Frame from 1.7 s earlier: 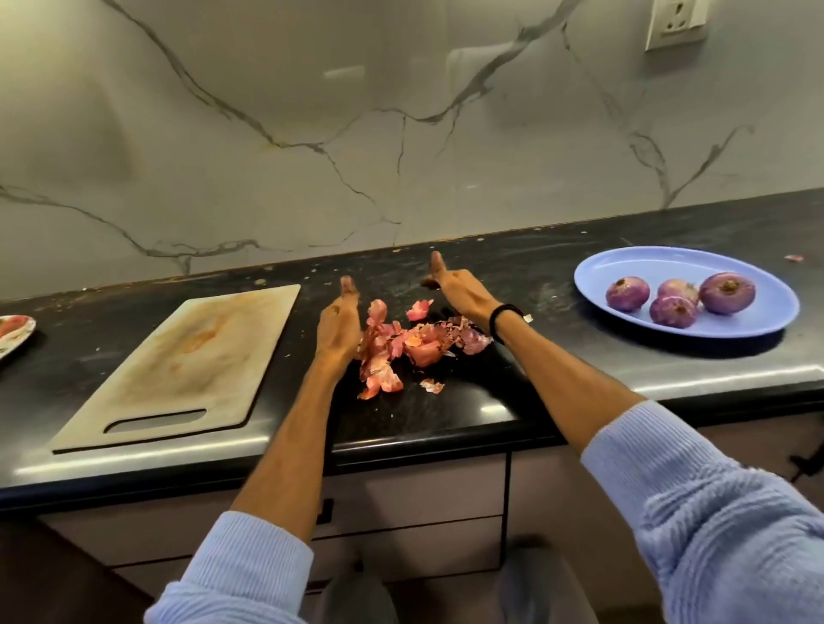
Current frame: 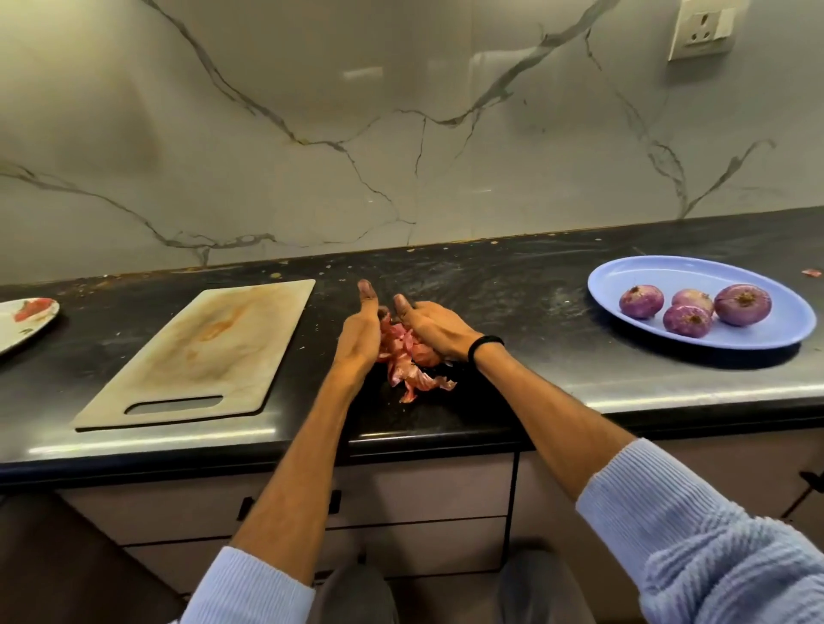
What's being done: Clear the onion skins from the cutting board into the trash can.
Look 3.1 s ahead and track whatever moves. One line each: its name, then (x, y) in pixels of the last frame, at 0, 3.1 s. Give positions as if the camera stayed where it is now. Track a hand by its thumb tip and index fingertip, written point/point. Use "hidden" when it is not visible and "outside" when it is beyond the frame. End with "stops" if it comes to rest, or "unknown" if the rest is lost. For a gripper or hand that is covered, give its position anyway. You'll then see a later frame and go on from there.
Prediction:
pile of onion skins: (409, 356) outside
left hand: (364, 278)/(393, 306) outside
right hand: (395, 293)/(398, 337) outside

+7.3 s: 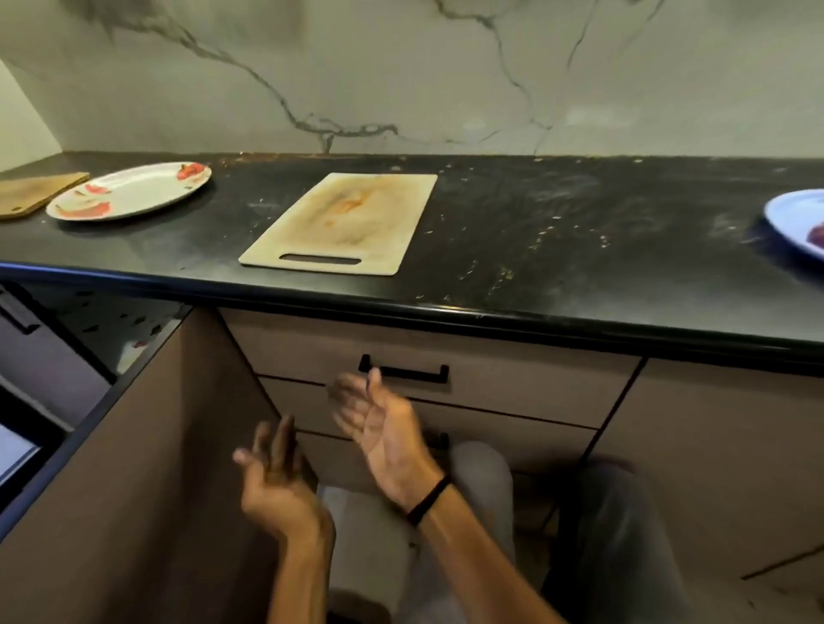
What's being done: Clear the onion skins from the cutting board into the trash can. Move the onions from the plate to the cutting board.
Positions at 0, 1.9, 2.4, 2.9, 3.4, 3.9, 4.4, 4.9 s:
stained white cutting board: (348, 220) (348, 220) (348, 220) (348, 220) (348, 220) (348, 211) (359, 213) (454, 191)
right hand: (367, 377)/(339, 384) (251, 564)/outside outside (267, 578)/(284, 564) (358, 193)/(363, 192) (380, 168)/(405, 167) (418, 155)/(438, 173) (565, 158)/(571, 185)

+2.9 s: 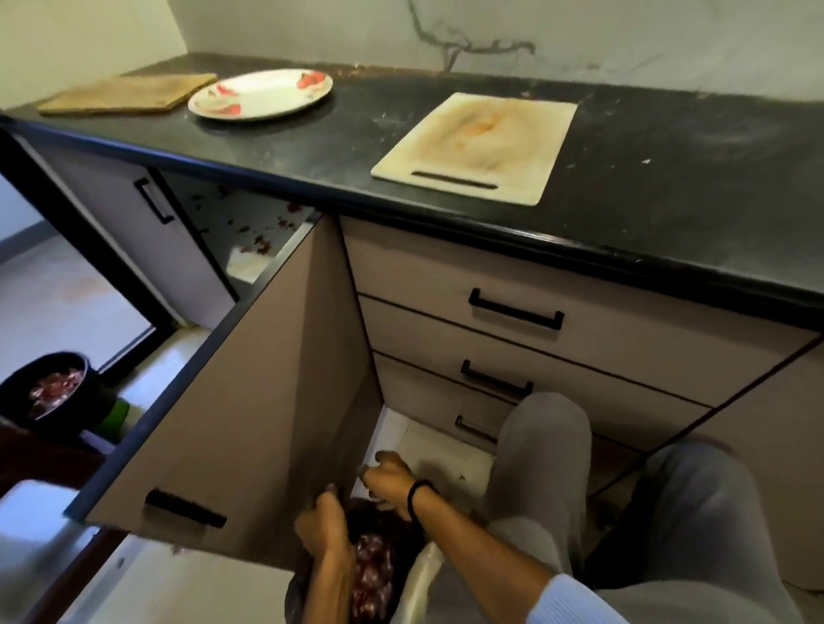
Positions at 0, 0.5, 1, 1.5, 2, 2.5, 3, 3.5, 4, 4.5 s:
stained white cutting board: (479, 144) (479, 144) (488, 133) (503, 136) (632, 116) outside outside stops
left hand: (330, 492)/(327, 495) (428, 178)/(429, 190) (479, 109)/(427, 142) (457, 103)/(424, 154) (506, 127)/(499, 131) (632, 150)/(605, 157) (745, 150)/(727, 118) outside outside outside
right hand: (360, 468)/(370, 461) (519, 108)/(518, 109) (523, 89)/(545, 92) (569, 76)/(582, 102) (770, 89)/(761, 127) outside outside outside outside outside

